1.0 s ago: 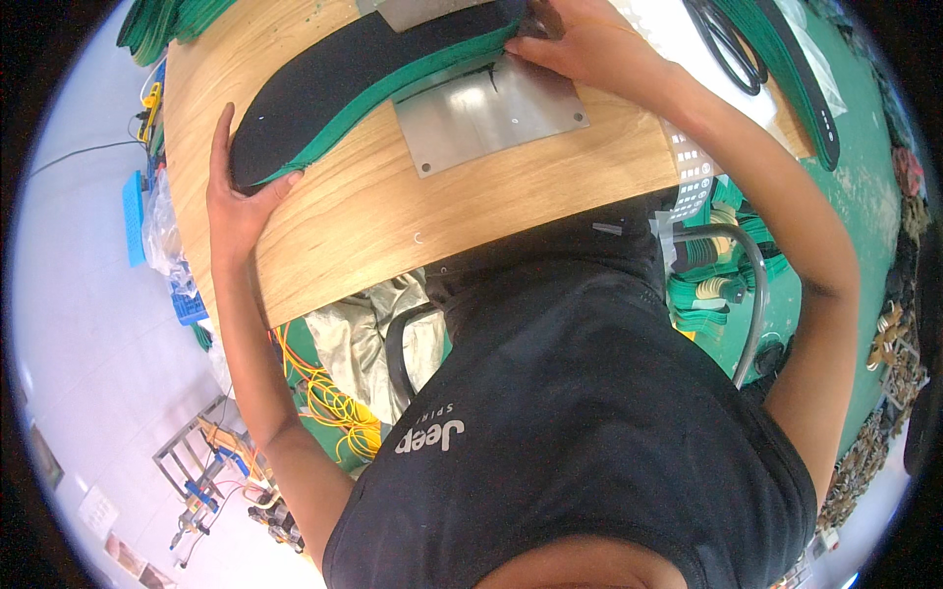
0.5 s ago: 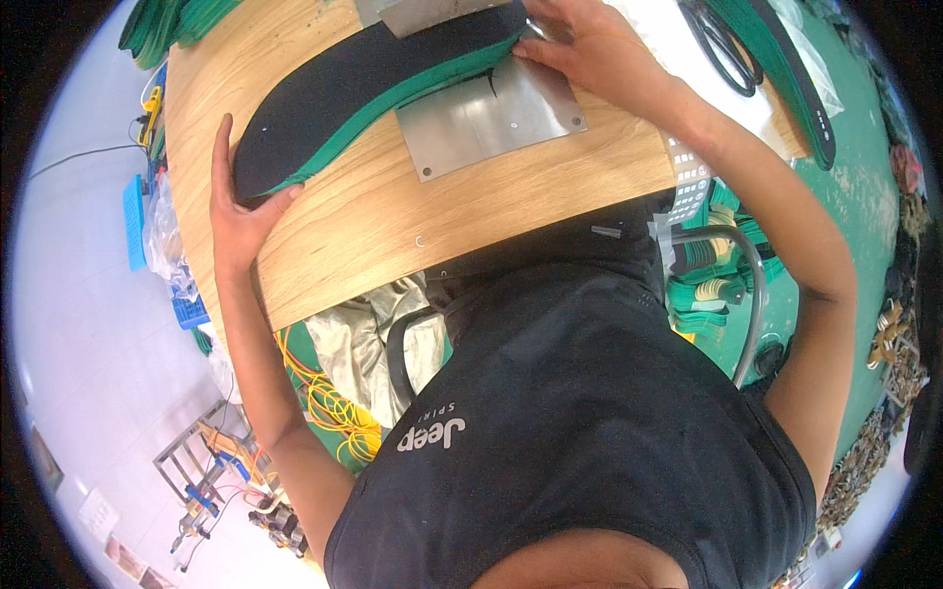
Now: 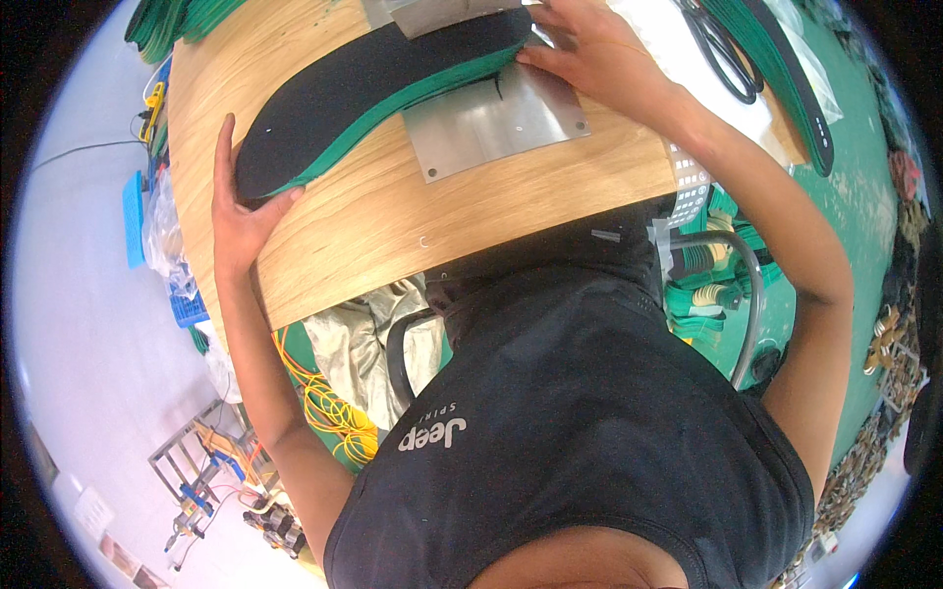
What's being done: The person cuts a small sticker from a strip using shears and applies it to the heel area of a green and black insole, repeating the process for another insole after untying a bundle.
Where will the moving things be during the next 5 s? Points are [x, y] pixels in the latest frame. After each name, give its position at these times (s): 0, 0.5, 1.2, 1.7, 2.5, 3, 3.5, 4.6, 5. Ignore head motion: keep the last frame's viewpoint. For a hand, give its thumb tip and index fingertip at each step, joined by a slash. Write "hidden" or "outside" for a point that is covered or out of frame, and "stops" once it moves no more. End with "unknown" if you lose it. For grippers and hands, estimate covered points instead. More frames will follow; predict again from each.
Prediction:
translucent sticker strip: [688, 183] [688, 183] [603, 69] [564, 165] [527, 171] [545, 175] [579, 192] [585, 236] [632, 244]
black shears: [718, 44] [718, 44] [718, 44] [709, 34] [698, 223] [675, 226] [676, 227] [801, 193] [727, 52]
left hand: [301, 189]/[235, 116] [294, 178]/[237, 106] [578, 113]/[587, 107] [556, 135]/[570, 142] [536, 123]/[547, 129] [563, 126]/[566, 132] [611, 154]/[611, 158] [653, 167]/[644, 169] [648, 250]/[660, 239]
right hand: [538, 48]/outside [543, 55]/outside [615, 100]/[630, 20] [726, 46]/[734, 36] [718, 299]/[674, 197] [689, 309]/[649, 201] [687, 309]/[645, 199] [762, 208]/[785, 154] [730, 84]/[741, 37]

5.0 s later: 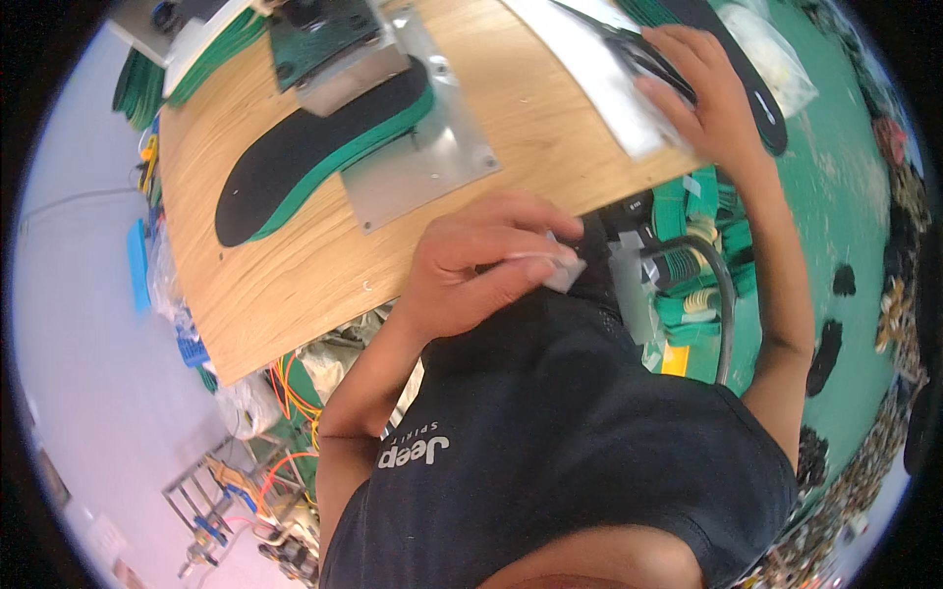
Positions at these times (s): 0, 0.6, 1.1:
translucent sticker strip: [557, 265] [403, 217] [388, 194]
black shears: [634, 50] [613, 49] [613, 49]
left hand: [544, 272]/[561, 258] [342, 195]/[347, 179] [317, 162]/[299, 135]
right hand: [643, 82]/[644, 29] [416, 222]/[428, 226] [392, 178]/[412, 189]

